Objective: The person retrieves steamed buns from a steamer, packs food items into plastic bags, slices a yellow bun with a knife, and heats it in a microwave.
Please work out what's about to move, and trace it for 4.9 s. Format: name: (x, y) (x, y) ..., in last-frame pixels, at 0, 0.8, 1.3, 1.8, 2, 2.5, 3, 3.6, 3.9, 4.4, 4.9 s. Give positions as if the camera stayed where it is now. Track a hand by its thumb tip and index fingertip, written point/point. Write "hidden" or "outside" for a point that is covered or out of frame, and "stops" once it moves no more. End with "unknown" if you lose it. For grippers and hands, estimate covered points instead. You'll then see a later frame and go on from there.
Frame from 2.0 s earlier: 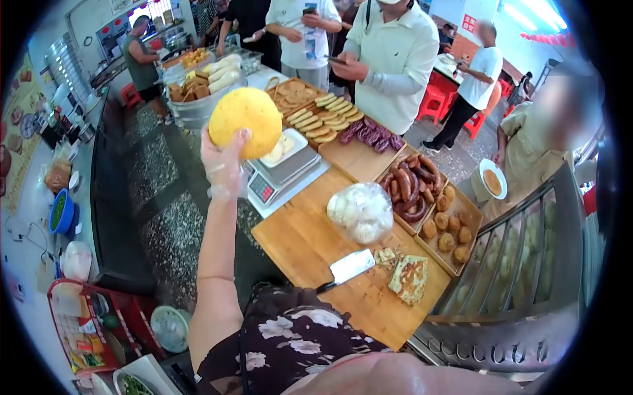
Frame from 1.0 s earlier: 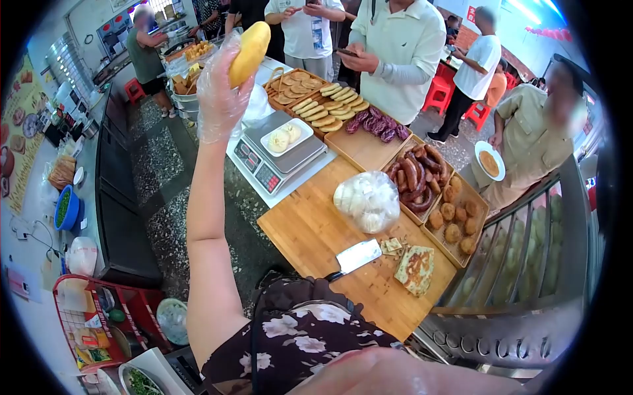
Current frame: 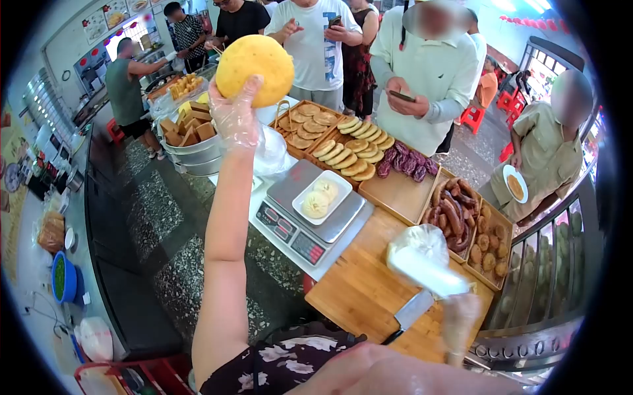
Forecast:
round yellow bun: (255, 70) (362, 291) (394, 306) stops
white rectangular plate: (427, 273) (355, 266) stops
cleaver with black handle: (413, 310) (414, 309) (425, 323) (415, 316) (421, 320) (423, 324) (425, 326) (439, 334) (416, 319) (411, 315) (404, 300)
left hand: (268, 80)/(232, 65) (363, 287)/(358, 273) (395, 306)/(386, 303) (385, 304)/(382, 292) (335, 218)/(324, 200) (198, 103)/(190, 102) (201, 97)/(187, 103) (294, 158)/(287, 140) (380, 319)/(398, 301) (391, 320)/(392, 295) (390, 319)/(393, 295)
right hand: (452, 304)/(457, 304) (402, 327)/(413, 325) (420, 344)/(421, 342) (415, 337)/(417, 333) (415, 342)/(419, 338) (415, 337)/(416, 343) (415, 339)/(414, 346) (429, 346)/(428, 350) (409, 338)/(410, 342) (408, 338)/(409, 342) (403, 322)/(405, 326)

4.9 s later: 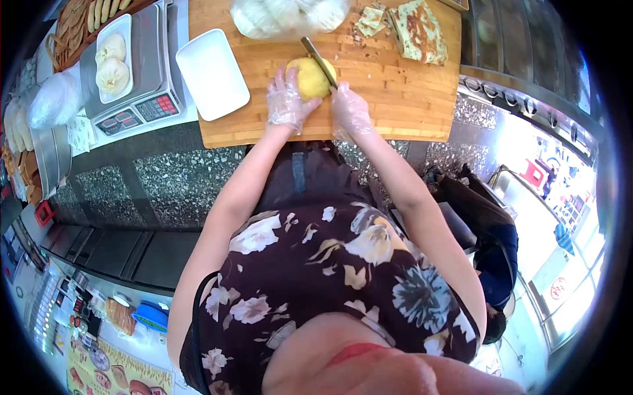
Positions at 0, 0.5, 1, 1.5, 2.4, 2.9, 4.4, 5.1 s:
round yellow bun: (311, 78) (310, 78) (311, 80) (308, 80) (308, 81) (318, 81) (183, 91) (191, 104)
white rectangular plate: (213, 74) (213, 74) (213, 74) (213, 74) (213, 74) (213, 74) (213, 74) (211, 102)
cleaver with black handle: (319, 62) (323, 78) (320, 83) (308, 73) (292, 79) (343, 112) (313, 72) (313, 72)
left hand: (316, 100)/(294, 67) (309, 97)/(293, 69) (300, 93)/(284, 70) (297, 96)/(281, 75) (287, 97)/(282, 85) (334, 107)/(341, 75) (186, 174)/(161, 163) (105, 201)/(93, 195)
right hand: (337, 94)/(345, 98) (337, 107)/(347, 109) (336, 115)/(346, 118) (323, 107)/(334, 109) (308, 108)/(319, 110) (327, 129)/(324, 134) (286, 94)/(292, 93) (257, 124)/(250, 122)

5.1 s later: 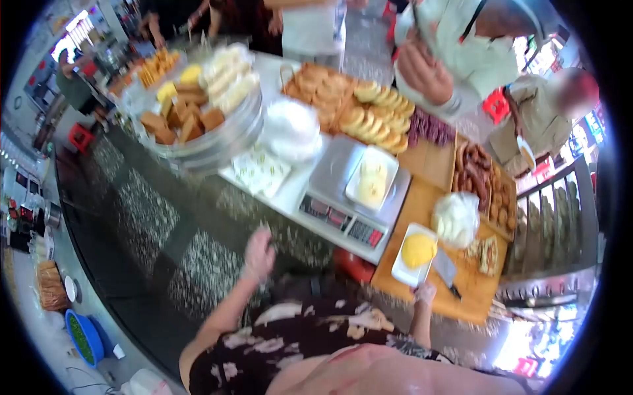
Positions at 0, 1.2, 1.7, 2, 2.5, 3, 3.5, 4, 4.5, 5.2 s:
round yellow bun: (418, 250) (265, 71) stops
white rectangular plate: (414, 256) (265, 76) stops
left hand: (273, 249)/(271, 232) (238, 127)/(245, 115) (237, 128)/(243, 117) (236, 130)/(242, 121) (296, 207)/(302, 196) (378, 258)/(384, 252) (365, 243)/(369, 238) (361, 234)/(364, 231) (358, 235)/(363, 230) (227, 123)/(231, 116)
right hand: (420, 282)/(416, 279) (272, 89)/(273, 88) (269, 79)/(268, 81) (307, 137)/(306, 141) (366, 213)/(359, 218) (434, 259)/(431, 264) (413, 240)/(411, 246) (405, 238)/(405, 244) (406, 237)/(404, 244) (270, 66)/(272, 67)

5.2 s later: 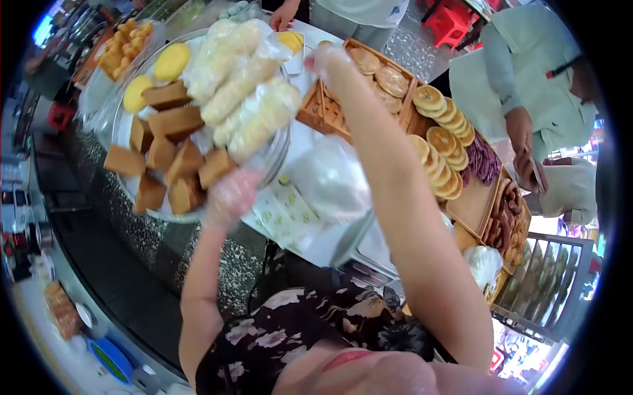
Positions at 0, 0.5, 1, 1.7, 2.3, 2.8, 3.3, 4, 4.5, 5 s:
round yellow bun: (289, 42) (285, 37) (319, 81) (406, 235) (167, 245) (65, 236) (33, 209) (25, 157) (23, 147) (22, 147)
white rectangular plate: (293, 54) (298, 54) (380, 112) (404, 251) (197, 258) (66, 231) (33, 204) (26, 153) (23, 145) (21, 146)
clear plastic bag: hidden hidden hidden (387, 190) (160, 210) (62, 233) (32, 206) (25, 155) (23, 146) (21, 146)
left hand: (248, 187)/(254, 176) (255, 201)/(261, 184) (391, 213)/(388, 189) (366, 135)/(384, 128) (128, 226)/(128, 196) (60, 251)/(63, 238) (28, 219)/(33, 213) (20, 165)/(24, 158) (27, 183)/(27, 187) (28, 179)/(28, 182)
right hand: (309, 57)/(311, 58) (304, 45)/(305, 45) (417, 98)/(410, 92) (424, 283)/(420, 272) (242, 259)/(241, 250) (60, 204)/(64, 200) (34, 186)/(33, 184) (26, 143)/(28, 143) (22, 137)/(23, 137) (19, 138)/(21, 138)

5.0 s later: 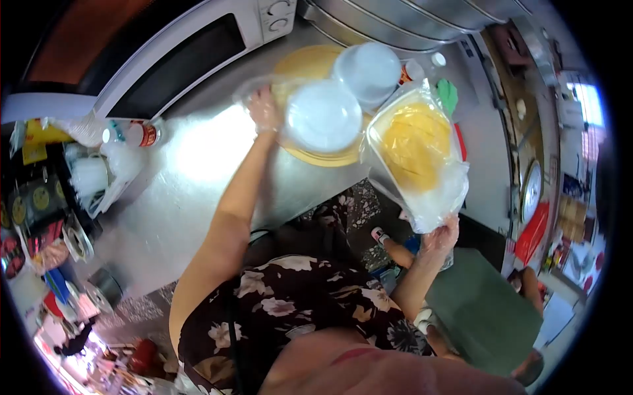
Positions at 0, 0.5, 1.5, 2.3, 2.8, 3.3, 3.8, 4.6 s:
round yellow bun: (415, 146) (389, 83) hidden hidden hidden hidden hidden hidden
white rectangular plate: (419, 158) (400, 95) hidden hidden hidden hidden hidden hidden
clear plastic bag: (417, 158) (397, 91) hidden hidden hidden hidden hidden hidden
white microwave door with dark window: (180, 65) (175, 71) (189, 128) (177, 70) (177, 70) hidden hidden hidden
crumpled clear plastic bag: (262, 96) (304, 145) (304, 145) (304, 145) hidden hidden hidden hidden
left hand: (272, 99)/(267, 86) (256, 35)/(235, 35) (255, 167)/(240, 154) (240, 100)/(234, 90) (253, 281)/(242, 280) (194, 360)/(189, 359) (190, 361)/(192, 361) (121, 372)/(120, 372)
right hand: (444, 216)/(444, 190) (454, 130)/(441, 105) (193, 33)/(190, 31) (274, 30)/(279, 36) (193, 197)/(198, 191) (191, 389)/(193, 387) (131, 379)/(133, 379) (100, 359)/(102, 359)

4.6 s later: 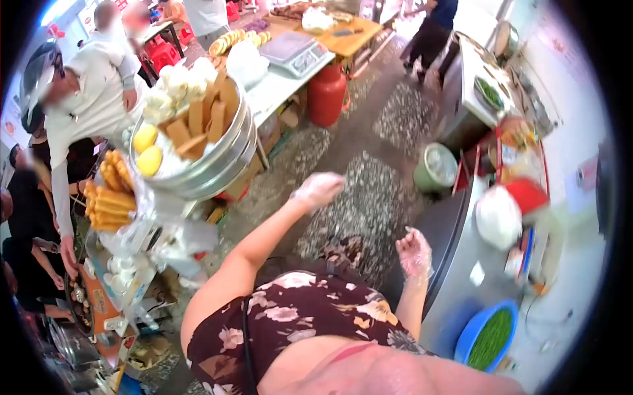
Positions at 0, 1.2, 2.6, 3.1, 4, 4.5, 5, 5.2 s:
left hand: (337, 192)/(339, 185) (317, 57)/(314, 59) (300, 54)/(298, 55) (289, 61)/(287, 60) (315, 27)/(316, 26) (351, 13)/(351, 12) unknown
right hand: (415, 229)/(409, 228) (334, 21)/(333, 23) outside outside outside outside unknown

